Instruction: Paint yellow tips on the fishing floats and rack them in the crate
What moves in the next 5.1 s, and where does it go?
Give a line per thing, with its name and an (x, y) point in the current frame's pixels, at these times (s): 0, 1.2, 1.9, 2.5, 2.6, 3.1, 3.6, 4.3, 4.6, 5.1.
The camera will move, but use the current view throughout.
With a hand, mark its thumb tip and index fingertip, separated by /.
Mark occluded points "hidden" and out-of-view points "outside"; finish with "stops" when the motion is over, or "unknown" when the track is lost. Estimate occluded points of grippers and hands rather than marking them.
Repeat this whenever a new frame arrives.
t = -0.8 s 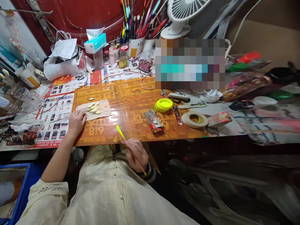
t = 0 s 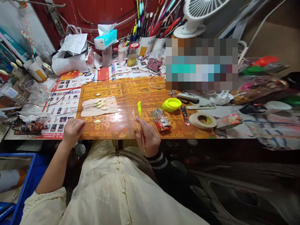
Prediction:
paintbrush with yellow-coated tip: (142, 128) (143, 133) (145, 121) (157, 125) (162, 129) (176, 142) (174, 140) (177, 141) (171, 143) (163, 141)
thin fishing float with cream body: (97, 121) (100, 129) (93, 118) (99, 121) stops
left hand: (84, 124)/(86, 123) (68, 131)/(73, 128) (98, 128)/(101, 119) (127, 123)/(130, 118) stops
right hand: (138, 131)/(140, 119) (140, 134)/(143, 124) (143, 126)/(142, 116) (150, 128)/(156, 116) (158, 133)/(163, 123) (170, 140)/(171, 133) (168, 138)/(170, 131) (171, 138)/(174, 131) (165, 140)/(164, 134) (158, 140)/(157, 132)

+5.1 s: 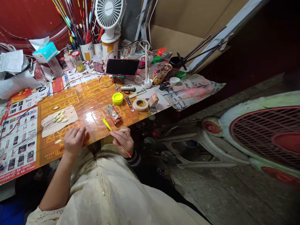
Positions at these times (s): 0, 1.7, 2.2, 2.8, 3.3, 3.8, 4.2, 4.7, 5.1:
paintbrush with yellow-coated tip: (117, 137) hidden hidden (105, 145) (106, 148) (101, 148) (101, 147) (99, 152) (96, 151)
left hand: (85, 132)/(86, 127) (86, 133)/(86, 129) (86, 133)/(86, 129) (86, 134)/(86, 129) (85, 134)/(86, 130) (84, 135)/(84, 131) (84, 135)/(84, 131) (75, 138)/(76, 135) (73, 140)/(74, 137)

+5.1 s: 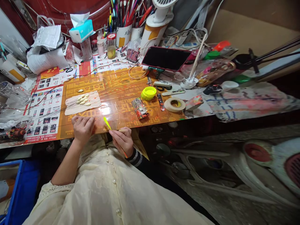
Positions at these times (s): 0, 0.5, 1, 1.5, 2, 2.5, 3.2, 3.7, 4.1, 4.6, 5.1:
paintbrush with yellow-coated tip: (115, 137) (116, 137) (110, 138) (110, 138) (111, 140) (104, 139) (105, 141) (100, 141) (100, 141) (101, 141) (104, 143)
thin fishing float with cream body: (78, 124) (78, 124) (79, 124) (79, 125) (77, 126) (76, 126) (76, 127) (74, 128) stops
left hand: (94, 121)/(96, 118) (94, 121)/(95, 119) (94, 122)/(95, 118) (94, 122)/(95, 119) (90, 123)/(92, 119) (88, 124)/(89, 120) (86, 124)/(88, 120) (85, 125)/(86, 120) (85, 126)/(86, 120) (85, 126)/(85, 120) (82, 127)/(83, 120)
right hand: (114, 137)/(108, 131) (115, 136)/(111, 131) (109, 137)/(104, 133) (109, 137)/(104, 132) (109, 139)/(104, 135) (104, 138)/(98, 134) (104, 140)/(100, 135) (100, 140)/(94, 136) (99, 139)/(93, 135) (101, 141)/(95, 136) (104, 142)/(98, 138)

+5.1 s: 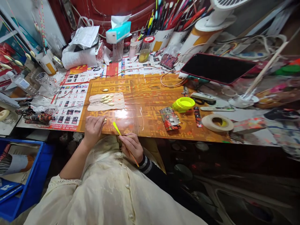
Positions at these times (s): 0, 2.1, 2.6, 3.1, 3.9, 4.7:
paintbrush with yellow-coated tip: (125, 143) hidden hidden (140, 138) (143, 125) (147, 126)
thin fishing float with cream body: hidden hidden hidden hidden (104, 108) (105, 117)
left hand: (105, 122)/(107, 116) (70, 131)/(72, 128) (94, 116)/(95, 117) (94, 106)/(94, 105) (91, 110)/(92, 110) (77, 122)/(82, 118)

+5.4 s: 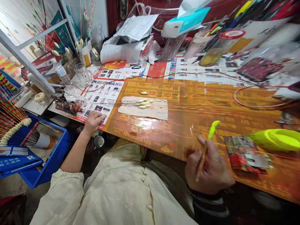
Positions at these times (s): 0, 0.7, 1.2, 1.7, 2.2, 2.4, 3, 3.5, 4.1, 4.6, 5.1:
paintbrush with yellow-coated tip: (205, 152) (206, 152) (207, 147) (209, 145) (198, 157) (168, 160) (159, 157) (155, 155) (173, 161) (170, 158) (172, 158)
thin fishing float with cream body: (139, 126) (139, 126) (133, 121) (139, 120) (139, 122) (139, 123) (133, 124) (133, 122) (139, 122) (142, 121) (142, 121)
left hand: (101, 118)/(106, 116) (101, 118)/(107, 117) (101, 115)/(106, 109) (132, 121)/(141, 115) (132, 123)/(137, 120) (131, 123)/(137, 120) (139, 127)/(148, 122) (140, 127)/(146, 122) (152, 128)/(158, 124) (155, 127)/(162, 124) (155, 127)/(161, 124)
right hand: (193, 150)/(208, 139) (194, 153)/(210, 142) (196, 150)/(210, 138) (197, 146)/(216, 134) (186, 157)/(199, 148) (162, 159)/(166, 151) (155, 155)/(156, 147) (150, 153)/(152, 147) (167, 159)/(170, 151) (165, 155)/(167, 148) (166, 154)/(171, 147)

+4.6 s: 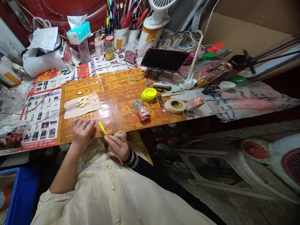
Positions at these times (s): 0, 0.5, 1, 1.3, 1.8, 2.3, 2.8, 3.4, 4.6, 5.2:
paintbrush with yellow-coated tip: (110, 142) (110, 142) (112, 142) (108, 144) (105, 143) (105, 144) (103, 145) (100, 144) (108, 146) (118, 141)
thin fishing float with cream body: (82, 125) (83, 125) (83, 124) (79, 127) (78, 127) (78, 128) (76, 129) (76, 129) (77, 129) (78, 125)
left hand: (93, 125)/(96, 120) (94, 125)/(96, 121) (94, 124)/(96, 120) (90, 126)/(91, 122) (90, 126)/(91, 123) (89, 126)/(91, 123) (86, 128)/(88, 123) (86, 128)/(88, 123) (85, 127)/(87, 122) (85, 125)/(87, 120)
right hand: (108, 142)/(104, 137) (108, 141)/(105, 135) (110, 141)/(107, 135) (107, 143)/(101, 140) (104, 142)/(99, 138) (105, 142)/(99, 138) (102, 144)/(96, 140) (100, 144)/(94, 139) (107, 145)/(100, 142) (116, 140)/(113, 135)

